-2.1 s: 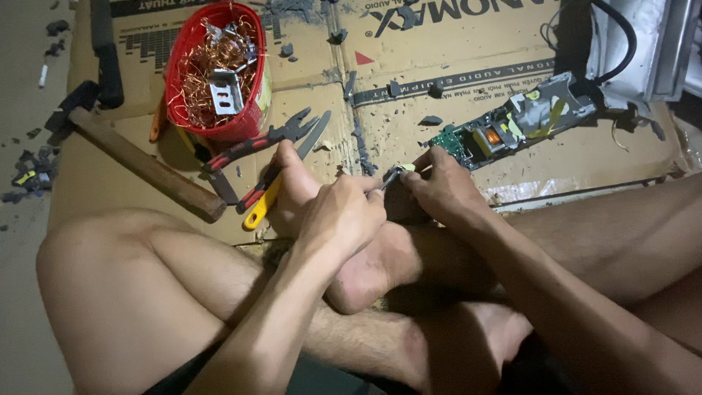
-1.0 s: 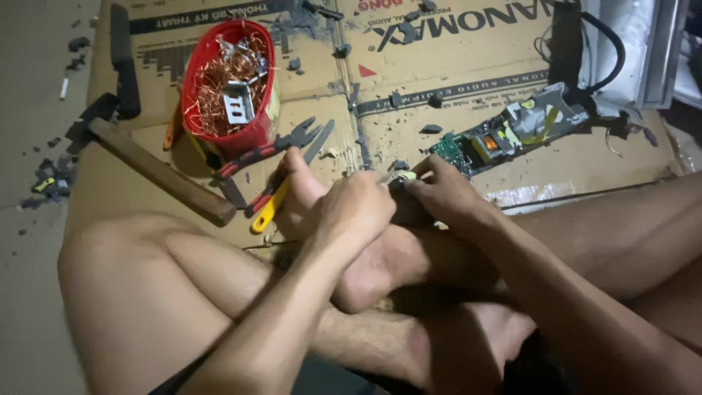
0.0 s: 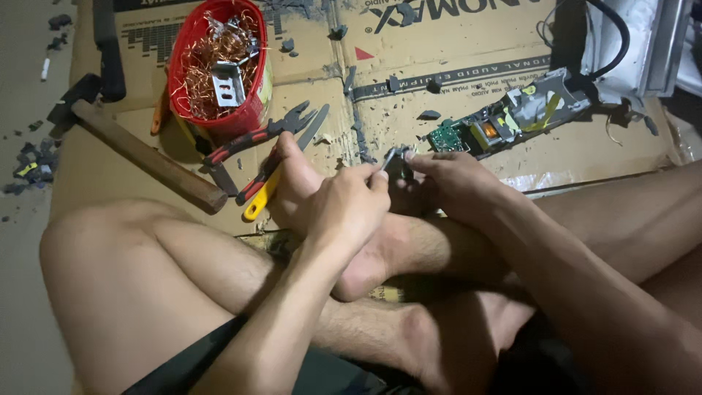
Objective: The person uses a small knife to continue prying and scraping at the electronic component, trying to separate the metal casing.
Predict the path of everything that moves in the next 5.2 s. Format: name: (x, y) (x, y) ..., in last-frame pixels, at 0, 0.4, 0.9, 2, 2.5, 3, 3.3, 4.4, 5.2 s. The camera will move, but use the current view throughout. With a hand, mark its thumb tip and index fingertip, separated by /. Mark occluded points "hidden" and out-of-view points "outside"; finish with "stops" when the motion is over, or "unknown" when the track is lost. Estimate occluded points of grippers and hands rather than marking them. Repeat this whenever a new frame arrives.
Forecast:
small thin metal knife: (385, 163) (390, 174) (393, 179) (387, 176) (392, 173) (390, 171) (388, 169) (370, 189) (393, 182)
small green circuit board piece with yellow component: (401, 158) (406, 162) (398, 166) (402, 162) (398, 159) (396, 156) (396, 156) (410, 153) (413, 174)
left hand: (380, 172)/(383, 171) (387, 185)/(392, 178) (388, 187)/(394, 182) (377, 182)/(386, 181) (377, 186)/(381, 192) (376, 174)/(382, 182) (377, 173)/(380, 175) (365, 198)/(373, 188) (386, 196)/(389, 190)
right hand: (396, 157)/(405, 166) (411, 164)/(403, 173) (410, 175)/(408, 177) (415, 175)/(424, 166) (417, 173)/(412, 160) (418, 169)/(415, 164) (417, 169)/(416, 162) (407, 146)/(414, 139) (418, 170)/(420, 166)

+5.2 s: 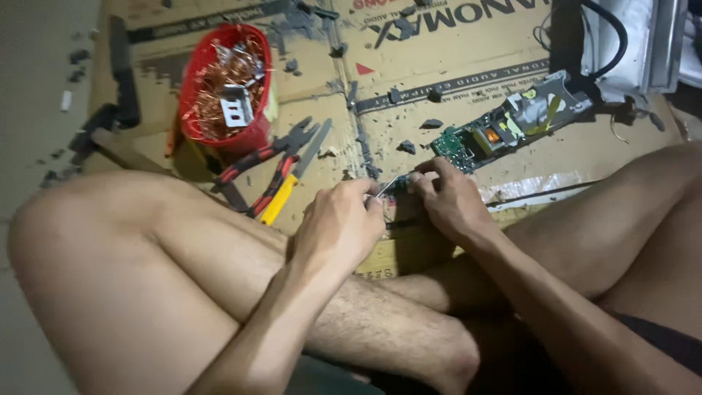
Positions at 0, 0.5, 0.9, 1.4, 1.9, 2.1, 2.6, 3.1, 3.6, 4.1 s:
small green circuit board piece with yellow component: (403, 182) (401, 188) (391, 182) (386, 179) (386, 178) (385, 179) (384, 175) (384, 176) (393, 173) (393, 186)
left hand: (375, 205)/(379, 199) (375, 210)/(385, 217) (365, 208)/(376, 206) (378, 214)/(385, 210) (369, 204)/(378, 205) (363, 213)/(372, 213) (364, 212)/(369, 215) (374, 199)/(383, 207) (374, 200)/(379, 210) (388, 198)/(380, 198)
right hand: (408, 178)/(410, 174) (408, 197)/(403, 179) (403, 193)/(407, 185) (402, 190)/(399, 185) (398, 187)/(402, 181) (396, 186)/(399, 179) (397, 184)/(402, 180) (399, 187)/(400, 182) (402, 190)/(400, 179) (390, 199)/(394, 193)

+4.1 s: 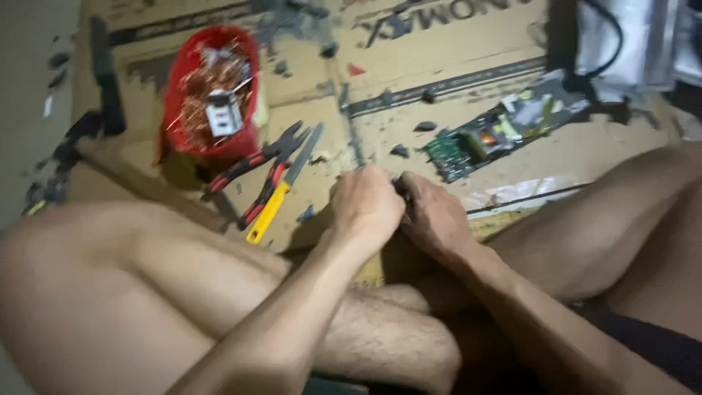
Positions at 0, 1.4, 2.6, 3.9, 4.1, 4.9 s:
left hand: (393, 202)/(385, 201) (368, 210)/(378, 201) (372, 209)/(374, 205) (374, 219)/(378, 215) (371, 218)/(372, 212) (377, 221)/(381, 214)
right hand: (395, 200)/(399, 194) (411, 181)/(410, 182) (392, 195)/(391, 198) (406, 182)/(414, 200) (415, 181)/(417, 191) (395, 197)/(394, 185)

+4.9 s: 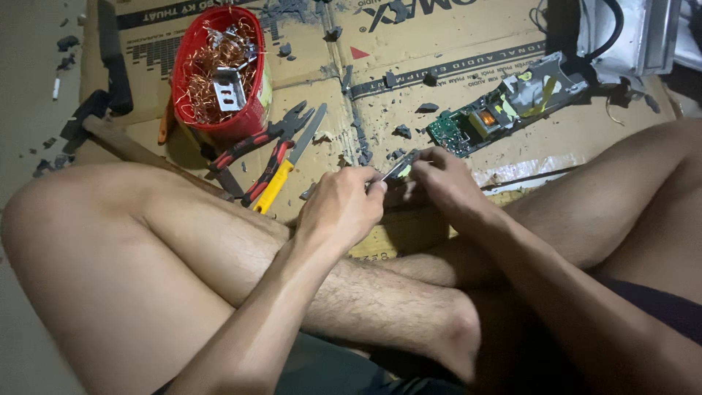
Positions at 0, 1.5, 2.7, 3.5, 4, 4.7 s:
small green circuit board piece with yellow component: (404, 166) (394, 169) stops
left hand: (382, 190)/(385, 188) (375, 205)/(382, 193) (384, 212)/(386, 192) (389, 200)/(404, 200) (372, 202)/(372, 201) (380, 191)/(386, 190)
right hand: (399, 173)/(398, 165) (387, 180)/(390, 181) (393, 181)/(395, 182) (397, 182)/(401, 177) (385, 190)/(389, 182) (391, 184)/(398, 179)

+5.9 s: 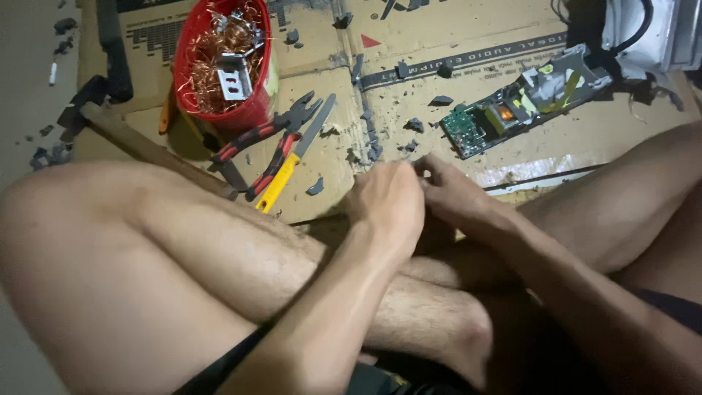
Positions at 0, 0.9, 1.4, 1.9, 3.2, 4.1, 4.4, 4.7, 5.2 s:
small green circuit board piece with yellow component: (420, 173) (403, 169) (403, 169) (403, 170) (403, 167) (393, 166) stops
left hand: (407, 191)/(409, 197) (389, 198)/(398, 193) (403, 186)/(403, 189) (396, 193)/(399, 195) (383, 197)/(391, 187) (375, 205)/(384, 196) (377, 193)/(383, 187) (382, 196)/(393, 197) (382, 190)/(389, 185)
right hand: (403, 186)/(405, 179) (398, 183)/(411, 174) (397, 193)/(409, 180) (395, 184)/(409, 175) (412, 179)/(413, 163) (398, 164)/(410, 160) (398, 163)/(416, 156) (395, 165)/(410, 161) (397, 163)/(415, 156)

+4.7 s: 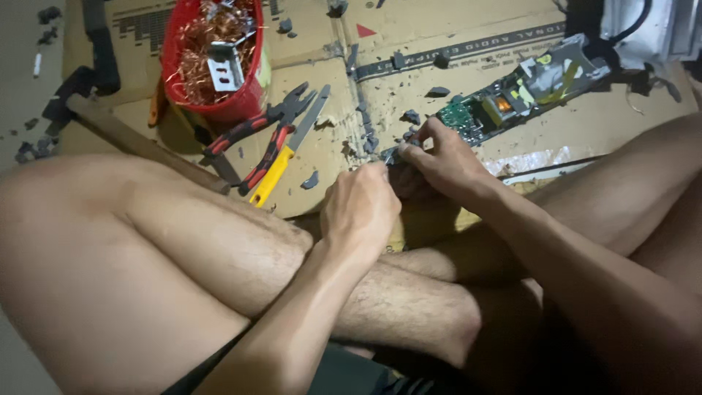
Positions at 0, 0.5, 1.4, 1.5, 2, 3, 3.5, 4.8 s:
left hand: (380, 187)/(391, 188) (380, 180)/(387, 175) (381, 178)/(391, 179) (381, 172)/(386, 170) (378, 174)/(381, 168) (384, 201)/(385, 178) (375, 177)/(377, 170) (373, 176)/(379, 172)

